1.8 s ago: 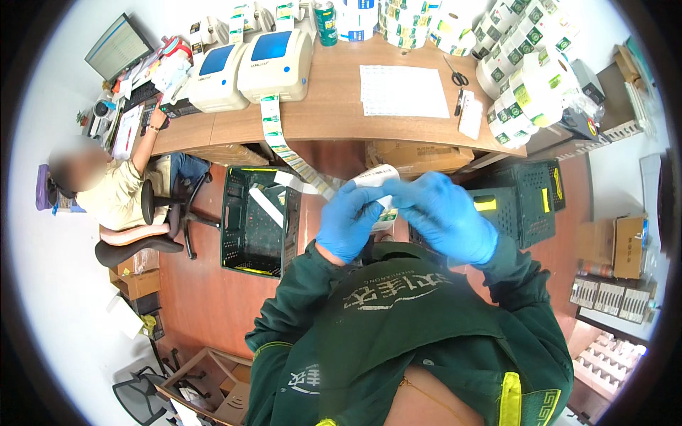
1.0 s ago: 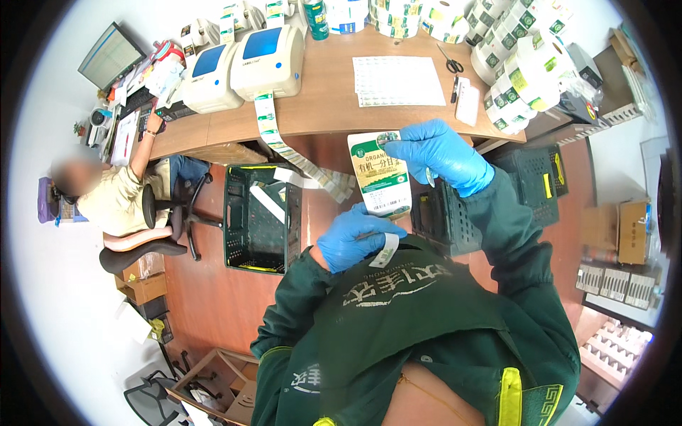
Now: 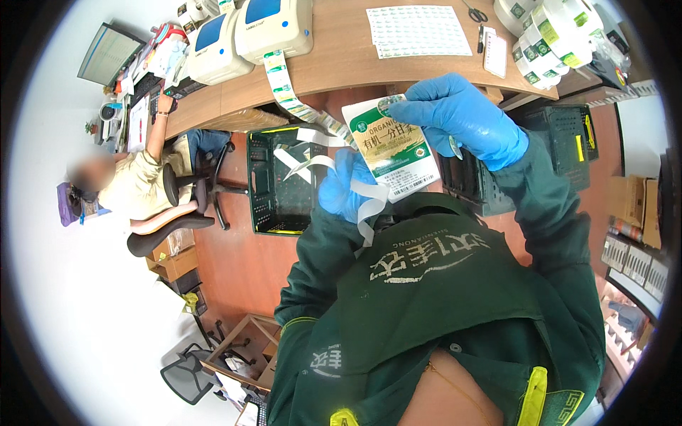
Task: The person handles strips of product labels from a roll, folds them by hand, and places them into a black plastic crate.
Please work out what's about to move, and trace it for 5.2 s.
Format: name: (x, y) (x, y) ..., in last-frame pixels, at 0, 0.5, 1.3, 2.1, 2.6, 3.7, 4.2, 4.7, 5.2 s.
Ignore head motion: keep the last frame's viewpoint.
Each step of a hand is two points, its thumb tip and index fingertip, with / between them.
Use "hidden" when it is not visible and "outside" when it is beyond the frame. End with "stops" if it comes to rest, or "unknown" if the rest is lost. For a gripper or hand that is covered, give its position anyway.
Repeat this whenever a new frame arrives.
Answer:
green and white product label strip: (391, 149) (378, 136) (374, 141) (391, 133) (423, 133) (401, 135) (400, 136) (379, 140) (379, 148)
narrow white sticker backing strip: (357, 190) (327, 177) (340, 204) (389, 194) (422, 210) (436, 184) (430, 183) (404, 181) (398, 177)
left hand: (325, 156)/(347, 147) (303, 169)/(313, 179) (361, 191)/(368, 186) (395, 176)/(404, 162) (423, 199)/(436, 193) (414, 179)/(419, 161) (404, 183)/(414, 163) (398, 173)/(398, 167) (396, 177)/(391, 174)
right hand: (396, 108)/(394, 120) (387, 103)/(384, 113) (390, 129)/(384, 135) (432, 167)/(428, 170) (438, 106)/(436, 121) (418, 147)/(421, 111) (411, 152)/(424, 113) (417, 191)/(408, 157) (422, 187)/(390, 153)

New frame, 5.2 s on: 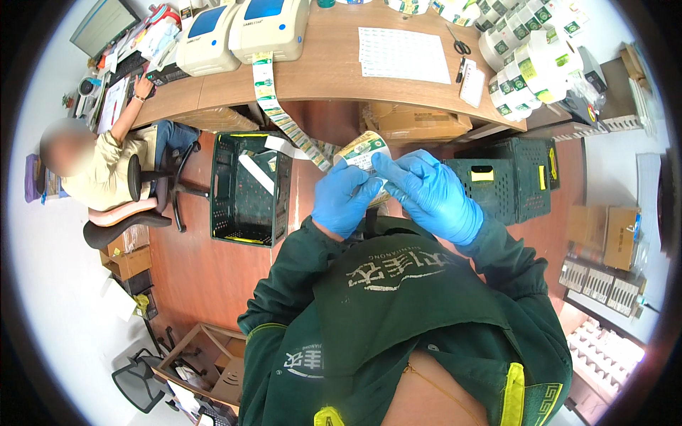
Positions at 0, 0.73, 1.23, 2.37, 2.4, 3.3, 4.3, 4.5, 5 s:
green and white product label strip: (363, 155) (366, 158) (373, 151) (372, 146) (375, 147) (433, 154) (457, 228) (460, 240) (458, 255)
narrow white sticker backing strip: (378, 185) (390, 180) (402, 209) (394, 170) (395, 173) (361, 214) (431, 239) (437, 246) (421, 245)
left hand: (375, 185)/(371, 182) (378, 184)/(366, 188) (383, 207)/(377, 206) (389, 186)/(385, 179) (390, 187)/(387, 179) (352, 192)/(374, 194) (422, 184)/(452, 183) (445, 205)/(455, 191) (424, 206)/(438, 193)
right hand: (401, 196)/(378, 160) (402, 157)/(396, 153) (378, 117)/(381, 131) (387, 159)/(398, 127) (389, 162)/(398, 135) (446, 128)/(439, 132) (487, 248)/(484, 244) (490, 258)/(483, 254) (493, 282)/(482, 279)

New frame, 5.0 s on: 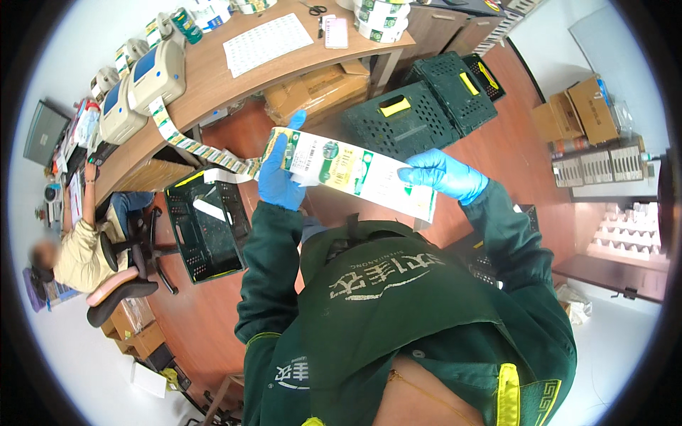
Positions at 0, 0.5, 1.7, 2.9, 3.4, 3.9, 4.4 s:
green and white product label strip: (343, 167) (314, 168) (254, 242) (239, 235) (238, 233) (237, 227) (249, 217)
short product label strip: hidden (426, 198) (251, 223) hidden hidden hidden hidden
narrow white sticker backing strip: (305, 179) hidden hidden hidden hidden (228, 258) hidden
long continuous ribbon of printed labels: (222, 159) (222, 159) (222, 159) (256, 171) (264, 171) (262, 179) (199, 217)
black plastic crate with yellow handles: (208, 225) (208, 225) (208, 225) (208, 225) (208, 225) (212, 226) (220, 236)
left hand: (279, 137)/(294, 122) (260, 149)/(282, 139) (255, 237)/(255, 222) (241, 238)/(236, 236) (239, 235)/(234, 233) (238, 231)/(232, 227) (248, 220)/(244, 217)
right hand: (405, 176)/(396, 183) (426, 185)/(420, 184) (233, 207)/(230, 205) (258, 175)/(262, 154) (263, 173)/(267, 163) (256, 175)/(254, 174) (190, 207)/(183, 208)

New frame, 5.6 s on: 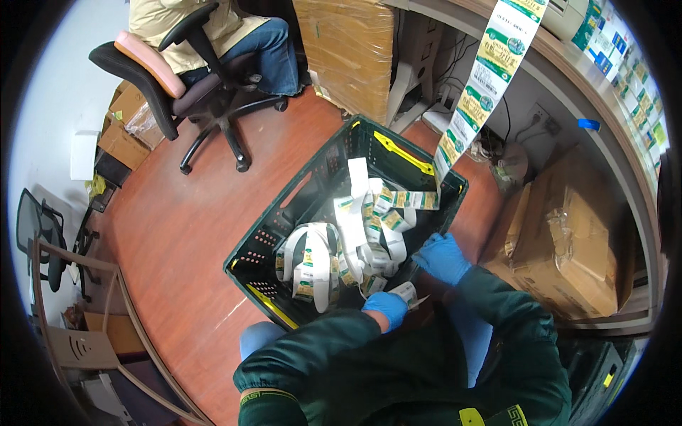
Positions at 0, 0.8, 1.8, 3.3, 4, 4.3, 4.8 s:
green and white product label strip: (403, 297) (403, 343) hidden hidden hidden hidden hidden
black plastic crate with yellow handles: (343, 226) (362, 238) stops
left hand: (401, 307)/(406, 294) (410, 367)/(410, 356) unknown
right hand: (417, 259)/(428, 258) (442, 330)/(436, 320) unknown

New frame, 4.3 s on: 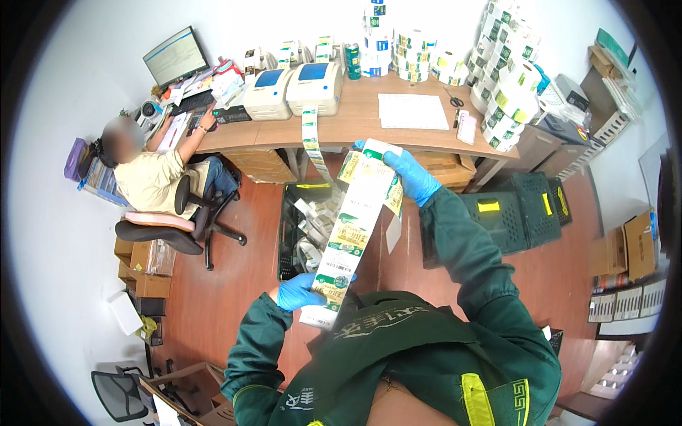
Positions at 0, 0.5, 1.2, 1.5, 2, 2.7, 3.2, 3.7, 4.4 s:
green and white product label strip: (351, 229) (390, 245) (403, 216) (399, 211) (369, 225) (372, 224) (374, 203) (387, 197) (347, 173)
short product label strip: (392, 192) (420, 263) (406, 295) (405, 293) (410, 246) (411, 225) (394, 287) (407, 277) (406, 220)
narrow white sticker backing strip: (315, 316) (350, 231) (381, 203) (374, 209) (322, 280) (318, 280) (338, 254) (359, 224) (371, 220)
left hand: (327, 304)/(344, 282) (356, 183)/(367, 215) (385, 139)/(412, 160) (400, 167)/(407, 159) (346, 266)/(359, 246) (335, 256)/(349, 252) (352, 137)/(390, 149) (386, 182)/(396, 185) (344, 167)/(359, 170)
right hand: (382, 151)/(364, 147) (389, 244)/(375, 223) (398, 281)/(385, 272) (395, 283)/(382, 269) (410, 174)/(374, 172) (385, 198)/(371, 177) (373, 274)/(365, 265) (388, 263)/(380, 251) (415, 219)/(410, 207)

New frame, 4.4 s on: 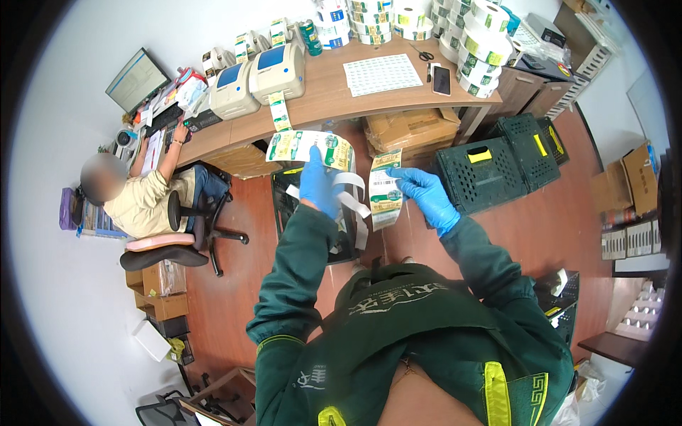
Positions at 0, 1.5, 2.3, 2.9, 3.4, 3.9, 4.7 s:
green and white product label strip: (318, 152) (338, 173) (384, 158) (379, 159) (310, 150) (365, 160) (383, 176)
short product label strip: (385, 189) (481, 185) (485, 180) (493, 171) stops
left hand: (312, 147)/(330, 147) (315, 174)/(320, 172) (371, 152)/(374, 152) (377, 163)/(380, 161) (275, 115)/(279, 104) (324, 210)/(327, 188) (349, 181)/(398, 205)
right hand: (398, 184)/(391, 173) (502, 181)/(499, 175) (485, 180)/(479, 186) (463, 176)/(462, 162) (391, 217)/(382, 216) (386, 141)/(382, 140) (390, 186)/(373, 170)

